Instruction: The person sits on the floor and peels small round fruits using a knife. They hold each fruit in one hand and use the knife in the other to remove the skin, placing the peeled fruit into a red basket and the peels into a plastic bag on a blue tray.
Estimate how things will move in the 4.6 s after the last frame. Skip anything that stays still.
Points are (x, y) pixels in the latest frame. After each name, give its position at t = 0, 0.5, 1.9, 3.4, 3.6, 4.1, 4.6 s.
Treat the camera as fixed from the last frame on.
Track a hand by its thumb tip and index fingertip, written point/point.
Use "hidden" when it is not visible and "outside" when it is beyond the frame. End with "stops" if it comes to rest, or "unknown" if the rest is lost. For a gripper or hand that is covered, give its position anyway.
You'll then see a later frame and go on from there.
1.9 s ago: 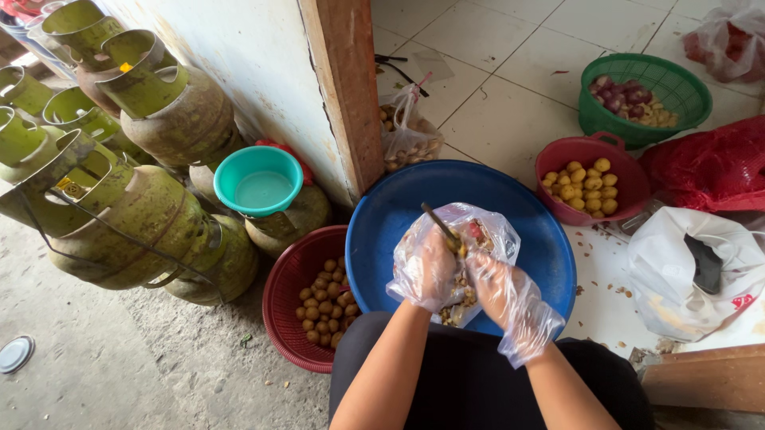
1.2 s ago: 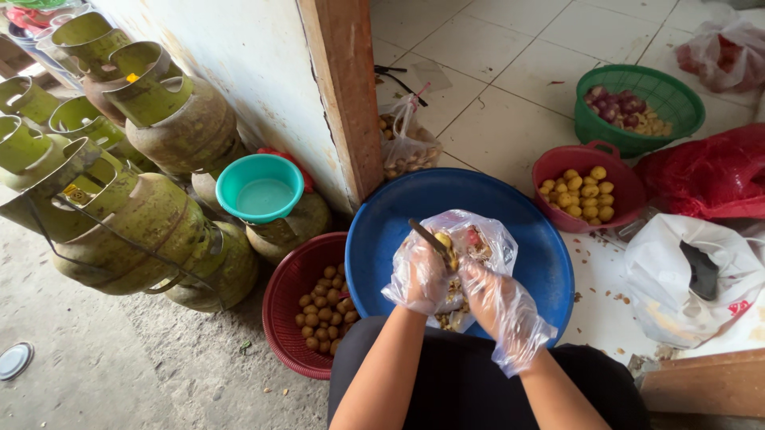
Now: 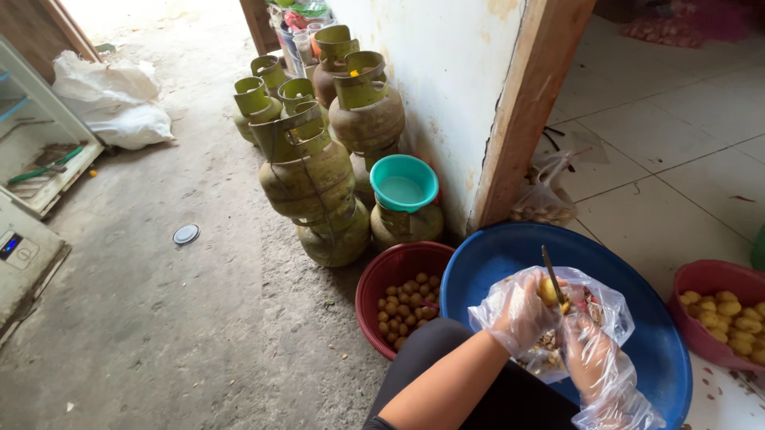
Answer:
small knife: (555, 283) (574, 299) (556, 301) (560, 301) (556, 304) (562, 300) (600, 300)
small round yellowish fruit: (549, 290) (556, 304) (561, 305) (561, 305) (557, 305) (561, 311) (580, 322)
left hand: (537, 273)/(557, 282) (544, 281)/(571, 295) (557, 299)/(571, 304) (547, 287)/(565, 306) (549, 294)/(563, 305) (555, 302)/(563, 314) (573, 295)/(588, 320)
right hand: (569, 322)/(568, 317) (586, 341)/(586, 340) (573, 348)/(576, 336) (579, 343)/(576, 342) (578, 342)/(573, 344) (580, 339)/(577, 332) (605, 339)/(602, 344)

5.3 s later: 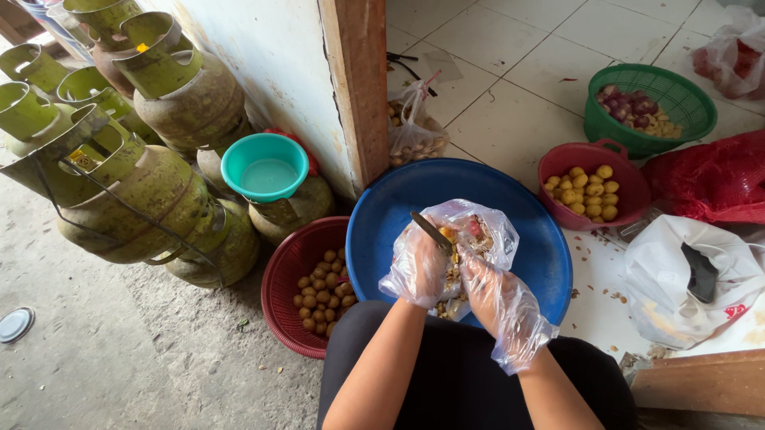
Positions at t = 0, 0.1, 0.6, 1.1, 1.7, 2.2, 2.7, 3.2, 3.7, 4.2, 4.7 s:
small knife: (439, 238) (437, 238) (436, 239) (460, 223) (437, 238) (459, 228) (446, 234) (453, 228) (444, 233) (470, 218) (439, 237)
small round yellowish fruit: (446, 235) (444, 235) (444, 238) (461, 246) (445, 237) (457, 243) (450, 237) (449, 239) (449, 240) (463, 242) (444, 232)
left hand: (439, 239)/(443, 231) (439, 241)/(441, 234) (440, 238)/(440, 232) (452, 235)/(458, 235) (436, 227)/(442, 230) (452, 237)/(453, 225) (439, 230)/(436, 221) (428, 222)/(449, 237) (423, 224)/(442, 225) (438, 226)/(461, 234) (433, 222)/(438, 222)
right hand: (466, 271)/(463, 256) (465, 271)/(461, 254) (464, 273)/(457, 250) (482, 259)/(482, 249) (469, 271)/(467, 257) (481, 262)/(484, 256) (473, 269)/(473, 259) (474, 265)/(475, 267) (468, 270)/(469, 263) (480, 251)/(466, 255) (463, 270)/(464, 264)

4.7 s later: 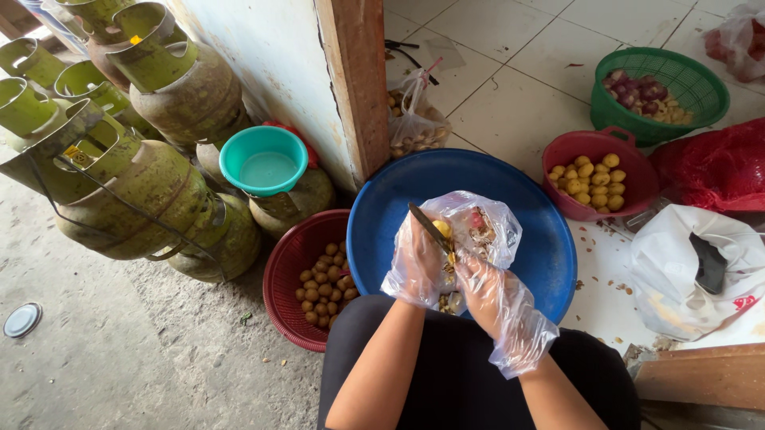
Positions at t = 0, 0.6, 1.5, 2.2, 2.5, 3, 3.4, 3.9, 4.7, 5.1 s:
small knife: (436, 234) (460, 217) (460, 220) (457, 223) (469, 219) (455, 223) (436, 232) (433, 235) (463, 219) (443, 229)
small round yellowish fruit: (441, 229) (453, 237) (456, 237) (455, 233) (461, 233) (454, 232) (441, 229) (438, 230) (462, 238) (448, 231)
left hand: (430, 219)/(435, 219) (442, 221)/(445, 226) (443, 217)/(454, 226) (434, 216)/(464, 227) (438, 219)/(468, 231) (450, 229)/(454, 230) (434, 227)/(439, 222) (427, 226)/(439, 224) (456, 227)/(462, 241) (437, 214)/(452, 230)
right hand: (461, 268)/(462, 261) (478, 258)/(479, 244) (477, 256)/(476, 254) (474, 256)/(471, 253) (484, 252)/(479, 264) (475, 259)/(475, 244) (465, 267)/(463, 251) (467, 269)/(456, 246) (479, 253)/(479, 245) (471, 264)/(467, 256)

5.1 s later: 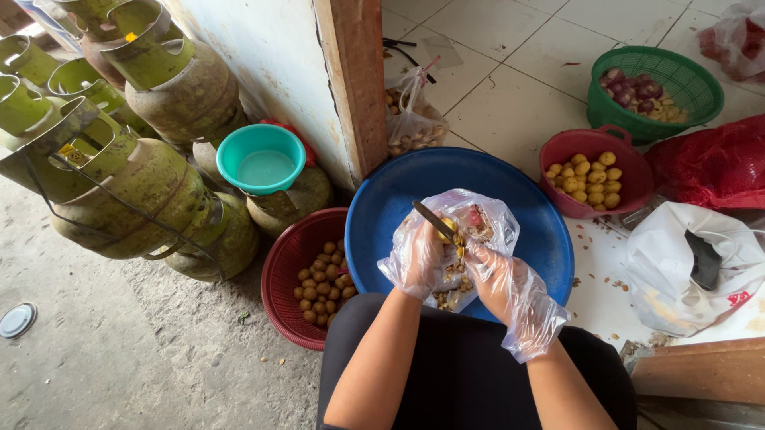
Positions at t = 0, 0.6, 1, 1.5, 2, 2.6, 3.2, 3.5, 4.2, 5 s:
small knife: (442, 227) (464, 218) (457, 219) (441, 229) (440, 225) (437, 229) (444, 227) (465, 212) (454, 219) (446, 223)
small round yellowish fruit: (447, 229) (459, 234) (456, 230) (448, 228) (447, 228) (446, 229) (450, 228) (467, 239) (457, 232) (448, 233)
left hand: (436, 212)/(452, 228) (454, 226)/(463, 235) (443, 219)/(458, 223) (436, 221)/(452, 230) (441, 232)/(448, 230) (448, 234)/(452, 238) (441, 227)/(453, 227) (454, 229)/(462, 241) (449, 223)/(457, 232) (444, 224)/(449, 228)
right hand: (470, 262)/(466, 254) (481, 250)/(479, 239) (476, 252)/(475, 242) (469, 262)/(466, 247) (469, 258)/(463, 250) (467, 257)/(462, 246) (468, 261)/(468, 252) (481, 249)/(481, 238) (473, 256)/(469, 246) (473, 254)/(470, 245)

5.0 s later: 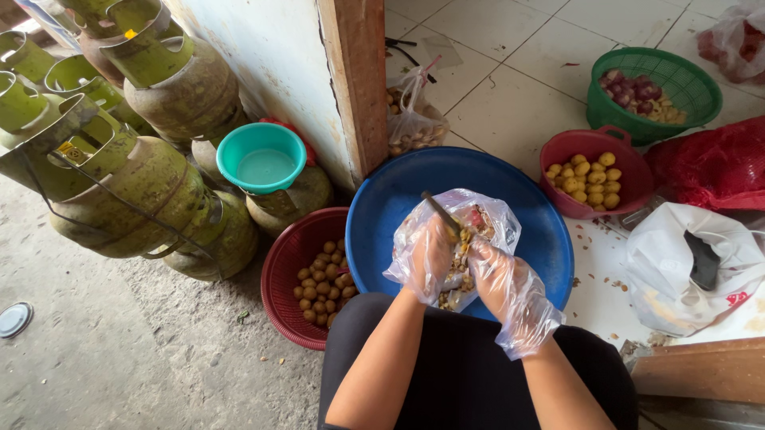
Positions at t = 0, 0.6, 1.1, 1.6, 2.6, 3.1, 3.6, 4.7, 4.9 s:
small knife: (451, 222) (449, 228) (450, 231) hidden hidden (496, 245) (479, 219) (468, 262) (474, 263)
left hand: (448, 223)/(453, 227) (442, 225)/(449, 232) (445, 233)/(448, 227) (443, 215)/(468, 235) (573, 131)/(582, 138) (470, 229)/(468, 215) (466, 269)/(466, 262) (322, 298)/(319, 290) (328, 303)/(318, 291)
right hand: (477, 253)/(474, 245) (476, 263)/(473, 257) (474, 268)/(474, 262) (505, 245)/(504, 242) (505, 258)/(501, 256) (499, 259)/(497, 239) (492, 246)/(489, 233) (488, 282)/(480, 272) (501, 291)/(491, 275)

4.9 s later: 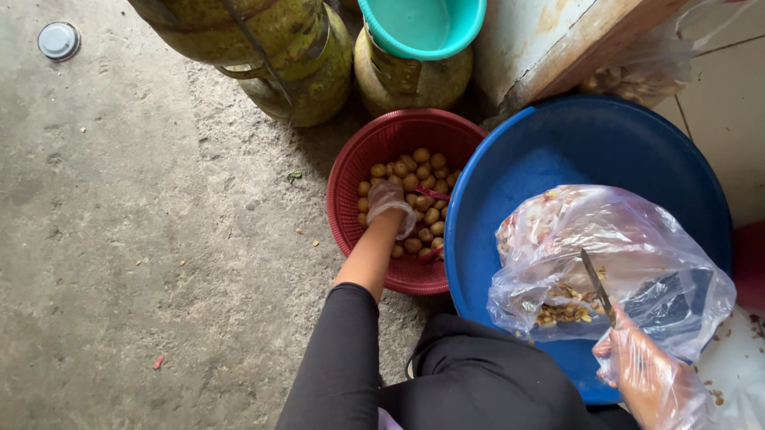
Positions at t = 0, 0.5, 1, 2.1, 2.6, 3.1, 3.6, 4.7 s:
small knife: (600, 291) (593, 306) (592, 297) (683, 289) (718, 337) outside hidden (761, 339)
small round brown fruit: hidden hidden hidden (430, 189) (573, 258) (624, 277) hidden (644, 277)
clear plastic bag of peels: (601, 268) (601, 268) (601, 268) (601, 268) (601, 268) (601, 268) (597, 249) (691, 363)
left hand: (395, 212)/(391, 192) (413, 204)/(411, 192) (412, 181)/(409, 183) (425, 179)/(438, 176) (560, 289)/(583, 249) (615, 239)/(646, 271) (593, 238)/(581, 236) (632, 241)/(655, 264)
right hand: (613, 345)/(611, 318) (614, 365)/(608, 332) (609, 350)/(606, 323) (681, 320)/(665, 298) (709, 381)/(667, 381) outside/(701, 363) (670, 337)/(645, 338) (757, 400)/outside

